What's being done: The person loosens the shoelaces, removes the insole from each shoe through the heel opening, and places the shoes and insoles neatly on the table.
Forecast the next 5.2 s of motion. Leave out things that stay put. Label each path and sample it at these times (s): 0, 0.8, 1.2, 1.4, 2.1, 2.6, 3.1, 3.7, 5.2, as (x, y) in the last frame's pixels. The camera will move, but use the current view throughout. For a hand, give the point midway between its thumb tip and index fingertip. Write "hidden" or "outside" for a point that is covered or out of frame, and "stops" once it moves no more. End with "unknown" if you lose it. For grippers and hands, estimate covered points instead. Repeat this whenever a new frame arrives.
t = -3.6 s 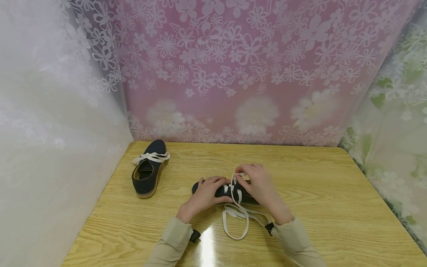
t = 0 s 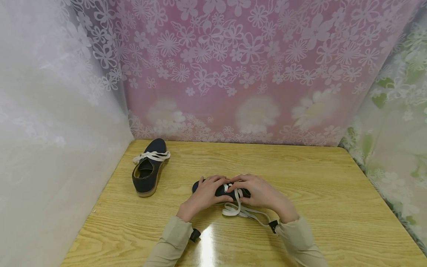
right hand: (237, 195) (257, 157) (256, 152) (245, 168) (246, 162) (254, 174) (259, 189) (260, 189) (251, 183)

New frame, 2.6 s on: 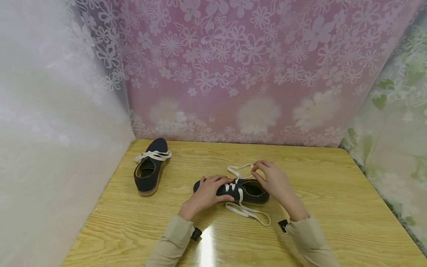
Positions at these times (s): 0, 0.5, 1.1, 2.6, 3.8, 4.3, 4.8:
right hand: (255, 174) (260, 188) (261, 189) (252, 183) (270, 175) (251, 188) (261, 188)

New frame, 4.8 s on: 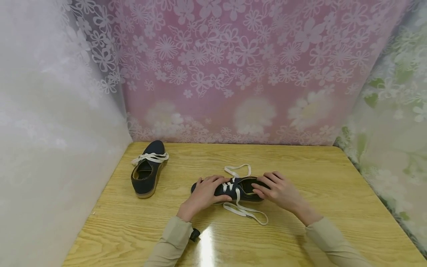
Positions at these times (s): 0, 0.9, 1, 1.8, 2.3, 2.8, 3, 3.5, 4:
black insole: (258, 184) (265, 184) (266, 184) (291, 182) (294, 173) (286, 182) (288, 182) (288, 178) (294, 168)
right hand: (257, 187) (250, 188) (251, 190) (283, 185) (287, 170) (285, 180) (288, 179) (288, 183) (289, 175)

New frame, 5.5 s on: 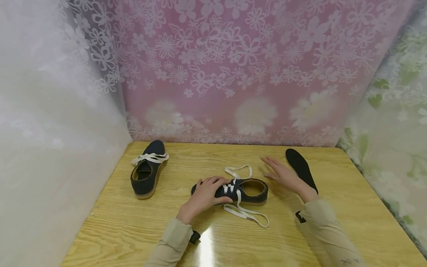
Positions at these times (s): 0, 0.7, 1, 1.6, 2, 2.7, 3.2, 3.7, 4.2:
navy shoe with white laces: (230, 191) (230, 193) (230, 193) (229, 193) (230, 193) (229, 194) (226, 192) (223, 192) (221, 191)
left hand: (236, 190) (234, 190) (235, 190) (237, 188) (251, 218) (230, 215) (223, 208) (220, 200) (225, 202)
right hand: (267, 167) (242, 179) (249, 178) (247, 182) (247, 181) (244, 181) (245, 186) (237, 187) (233, 197)

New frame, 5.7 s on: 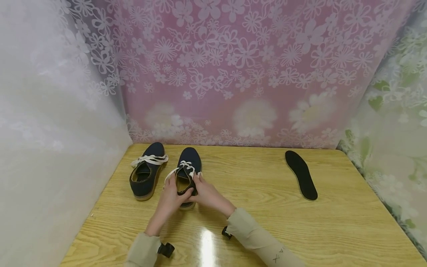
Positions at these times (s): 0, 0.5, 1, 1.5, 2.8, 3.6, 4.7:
navy shoe with white laces: (187, 175) (184, 171) (182, 169) stops
navy shoe with white laces: (147, 171) (147, 171) (147, 171) (147, 171) (150, 177) (153, 181) (164, 204)
left hand: (188, 179) (183, 175) (180, 170) (178, 169) (145, 178) (149, 178) (158, 176)
right hand: (193, 185) (189, 179) (187, 175) (192, 172) (171, 187) (163, 198) (184, 219)

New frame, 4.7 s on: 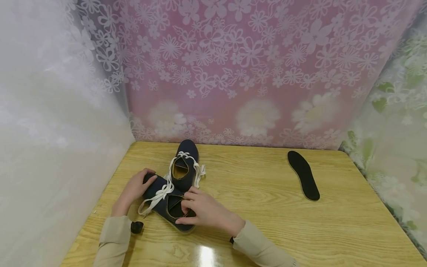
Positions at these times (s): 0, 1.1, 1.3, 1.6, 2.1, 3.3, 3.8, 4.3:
navy shoe with white laces: (167, 202) (178, 209) (183, 211) (191, 212) (206, 211) (238, 192) stops
left hand: (161, 174) (170, 199) (175, 204) (181, 207) (195, 210) (225, 189) (231, 184) (239, 184)
right hand: (187, 218) (196, 207) (203, 207) (211, 207) (226, 204) (255, 187) (254, 183) (253, 180)

